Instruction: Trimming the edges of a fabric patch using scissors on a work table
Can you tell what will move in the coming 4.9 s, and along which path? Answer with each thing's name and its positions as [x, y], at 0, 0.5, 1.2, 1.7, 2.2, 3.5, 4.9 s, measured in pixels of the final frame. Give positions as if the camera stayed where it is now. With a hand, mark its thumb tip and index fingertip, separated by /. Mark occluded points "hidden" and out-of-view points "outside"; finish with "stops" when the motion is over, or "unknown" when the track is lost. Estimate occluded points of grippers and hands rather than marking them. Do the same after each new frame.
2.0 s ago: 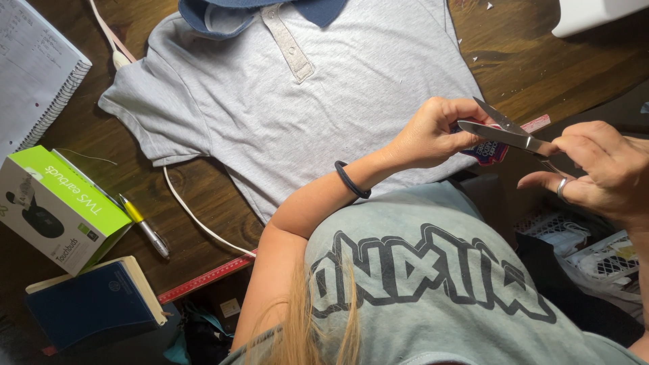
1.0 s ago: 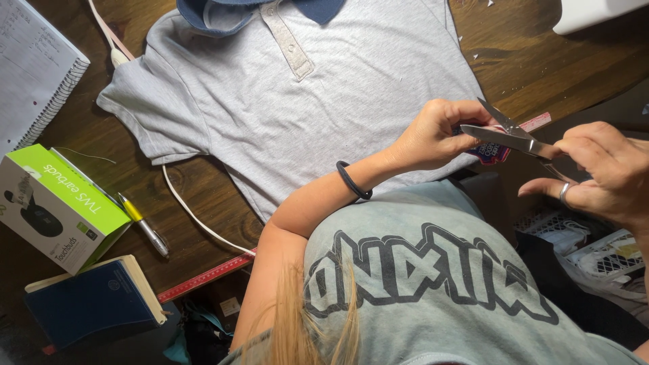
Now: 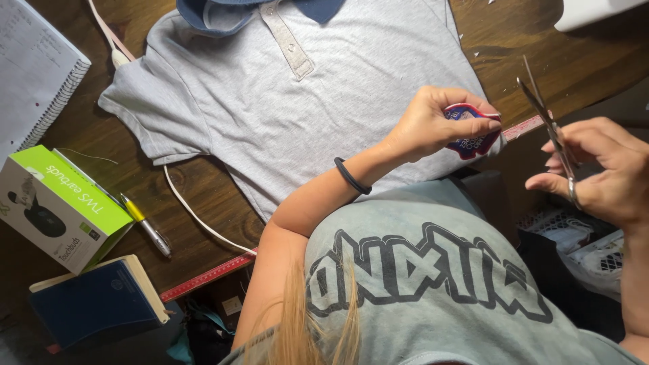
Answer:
metal scissors: [552, 127] [524, 139] [528, 147] [616, 98] [553, 109] outside hidden
blue embroidered patch with red border: [472, 132] [471, 140] [473, 145] [454, 108] [357, 60] stops
left hand: [495, 124]/[492, 119] [491, 134]/[494, 131] [494, 147]/[505, 138] [464, 91]/[462, 89] [481, 100]/[459, 25] [466, 149]/[458, 94] [414, 166]/[408, 163]
right hand: [527, 183]/[549, 145] [519, 183]/[545, 142] [531, 188]/[553, 150] [558, 147]/[585, 133] [527, 153]/[563, 111] [599, 150]/[637, 134] unknown

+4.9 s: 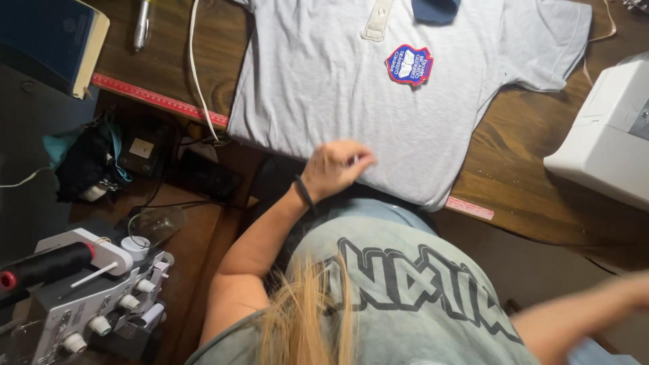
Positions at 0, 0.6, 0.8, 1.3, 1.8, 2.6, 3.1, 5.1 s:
blue embroidered patch with red border: [409, 66] [398, 78] [400, 102] [419, 124] [426, 122] [455, 170] [445, 162] [439, 131]
left hand: [377, 161]/[374, 155] [368, 103]/[363, 67] [409, 99]/[417, 89] [433, 108]/[434, 112] [442, 115]/[440, 99] [462, 148]/[453, 158] [459, 145]/[455, 152] [456, 116]/[455, 109]

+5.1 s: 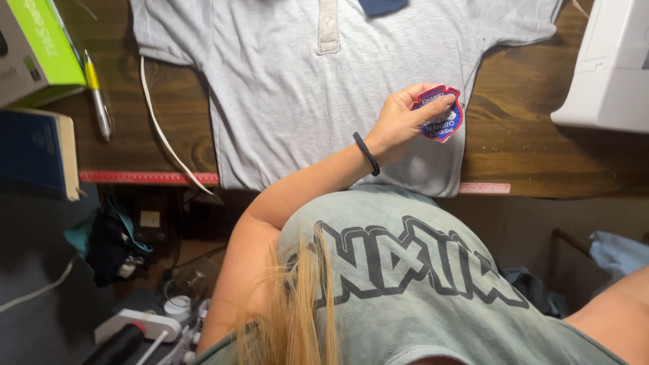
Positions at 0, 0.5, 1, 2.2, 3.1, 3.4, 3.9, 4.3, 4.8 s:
metal scissors: hidden hidden hidden [510, 160] [470, 176] [474, 180] [479, 189] stops
blue embroidered patch with red border: [438, 114] [439, 113] [429, 117] [430, 137] [427, 140] [433, 142] [450, 150] stops
left hand: [453, 100]/[449, 91] [464, 113]/[455, 99] [440, 109]/[439, 110] [447, 147]/[448, 150] [446, 152]/[450, 153] [454, 155]/[443, 161] [467, 165]/[468, 159] [469, 167]/[458, 167] [472, 169]/[465, 171]

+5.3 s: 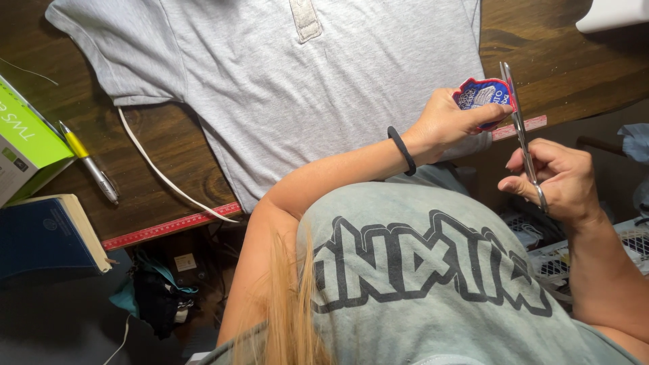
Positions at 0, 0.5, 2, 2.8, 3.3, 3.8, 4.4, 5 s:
metal scissors: [520, 129] [521, 132] [524, 130] [600, 111] [605, 109] [604, 101] [552, 90] [525, 144]
blue embroidered patch with red border: [484, 100] [488, 106] [497, 108] [487, 126] [493, 117] [501, 105] [472, 129] [472, 127]
left hand: [513, 110]/[501, 113] [514, 116]/[501, 120] [522, 113]/[513, 123] [501, 132]/[490, 138] [501, 134]/[498, 131] [459, 60]/[501, 78] [498, 123]/[501, 120] [493, 123]/[490, 89]
right hand: [499, 184]/[513, 169] [502, 192]/[513, 170] [498, 186]/[504, 170] [521, 140]/[549, 137] [530, 134]/[558, 130] [523, 121]/[546, 124] [498, 129]/[512, 127] [508, 172]/[545, 155]

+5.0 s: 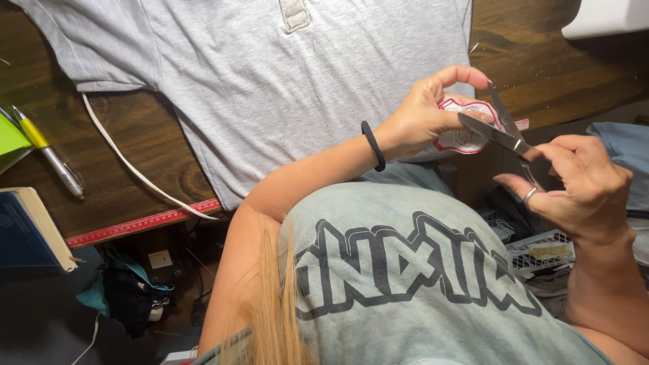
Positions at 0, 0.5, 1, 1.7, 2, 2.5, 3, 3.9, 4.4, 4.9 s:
metal scissors: [515, 144] [518, 142] [518, 141] [565, 118] [519, 136] stops
blue embroidered patch with red border: [467, 126] [468, 123] [470, 125] [473, 123] [474, 125] [474, 128] [476, 127] [477, 128] stops
left hand: [488, 122]/[486, 87] [483, 128]/[474, 92] [489, 131]/[472, 97] [496, 119]/[473, 93] [490, 120]/[471, 91] [489, 119]/[467, 95] [494, 118]/[468, 96] [495, 122]/[471, 101] [493, 120]/[469, 100] [497, 122]/[472, 104]
right hand: [497, 171]/[534, 155] [505, 166]/[537, 154] [502, 170]/[539, 151] [520, 164]/[560, 141] [490, 172]/[538, 142] [497, 170]/[537, 144] [488, 182]/[535, 150] [495, 182]/[535, 152] [495, 181]/[539, 154] [490, 185]/[539, 151]

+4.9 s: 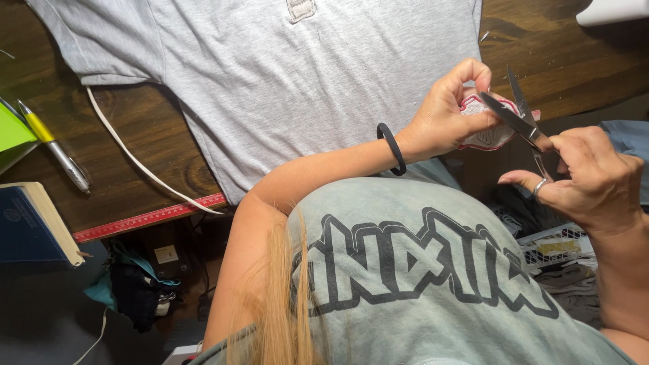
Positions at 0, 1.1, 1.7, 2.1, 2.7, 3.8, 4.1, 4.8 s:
metal scissors: [531, 133] [531, 132] [530, 137] [528, 132] [528, 133] [530, 132] [528, 133] [606, 123]
left hand: [506, 114]/[481, 96] [504, 115]/[481, 91] [511, 117]/[487, 93] [502, 114]/[484, 94] [506, 116]/[485, 94] [501, 118]/[488, 93] [502, 119]/[485, 95] [505, 111]/[498, 78]
right hand: [498, 179]/[549, 144] [498, 171]/[549, 143] [495, 183]/[545, 145] [497, 172]/[545, 144] [494, 174]/[544, 144] [500, 174]/[542, 140] [498, 177]/[541, 143] [522, 141]/[566, 127]

